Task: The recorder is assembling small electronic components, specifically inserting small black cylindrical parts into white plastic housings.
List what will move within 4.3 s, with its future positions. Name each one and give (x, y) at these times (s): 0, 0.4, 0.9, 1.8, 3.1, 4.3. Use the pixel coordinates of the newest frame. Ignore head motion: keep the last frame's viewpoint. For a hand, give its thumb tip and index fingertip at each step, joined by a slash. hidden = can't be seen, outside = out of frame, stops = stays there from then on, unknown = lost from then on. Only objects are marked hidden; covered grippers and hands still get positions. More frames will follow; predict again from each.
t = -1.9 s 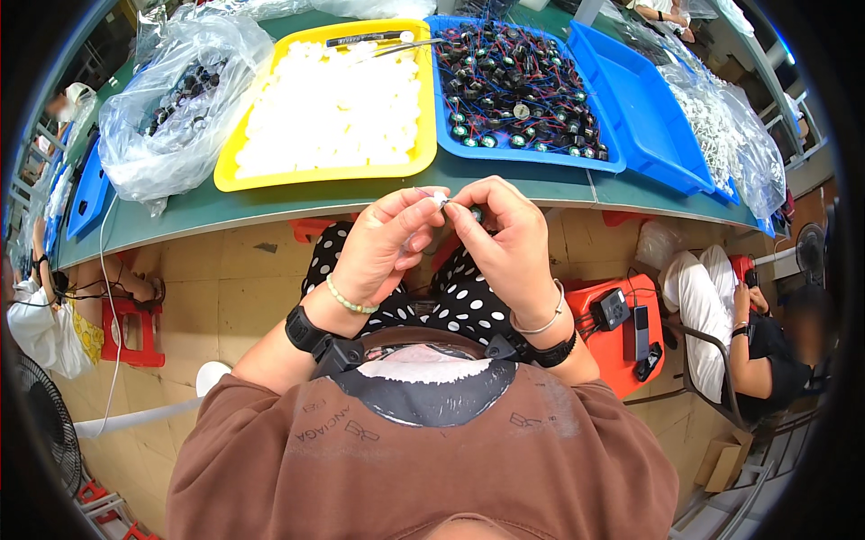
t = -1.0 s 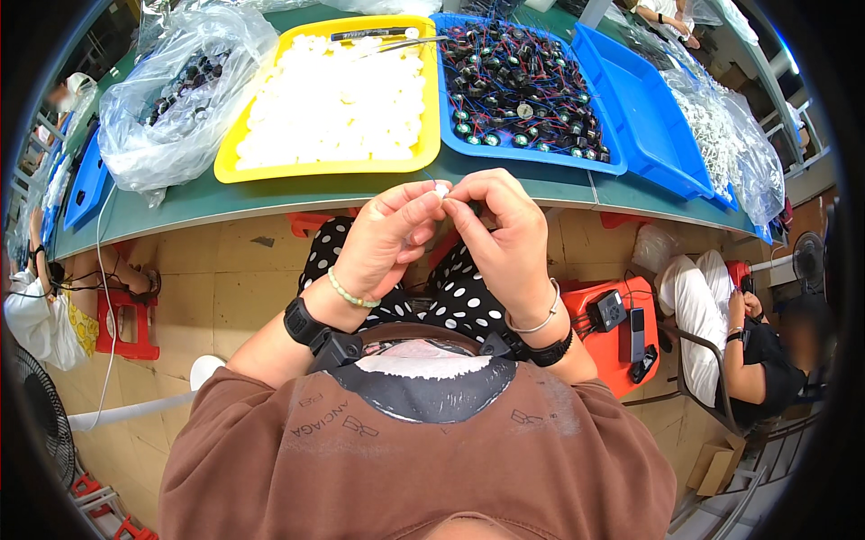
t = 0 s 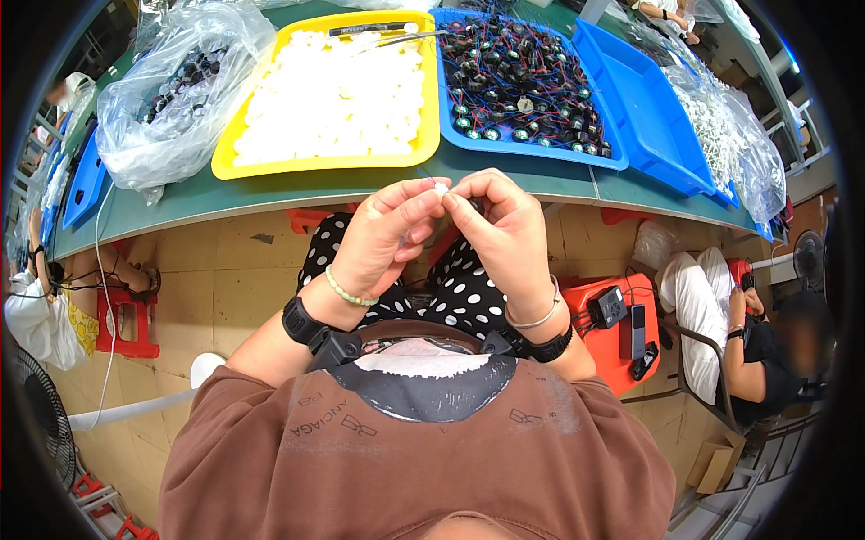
left hand: (429, 193)/(445, 187) (433, 198)/(449, 187) (434, 197)/(448, 187) (423, 184)/(445, 182) (426, 189)/(445, 181) (417, 178)/(435, 178)
right hand: (449, 199)/(452, 201) (453, 198)/(459, 197) (457, 194)/(462, 196) (454, 194)/(453, 198) (455, 199)/(462, 193) (449, 194)/(453, 170)

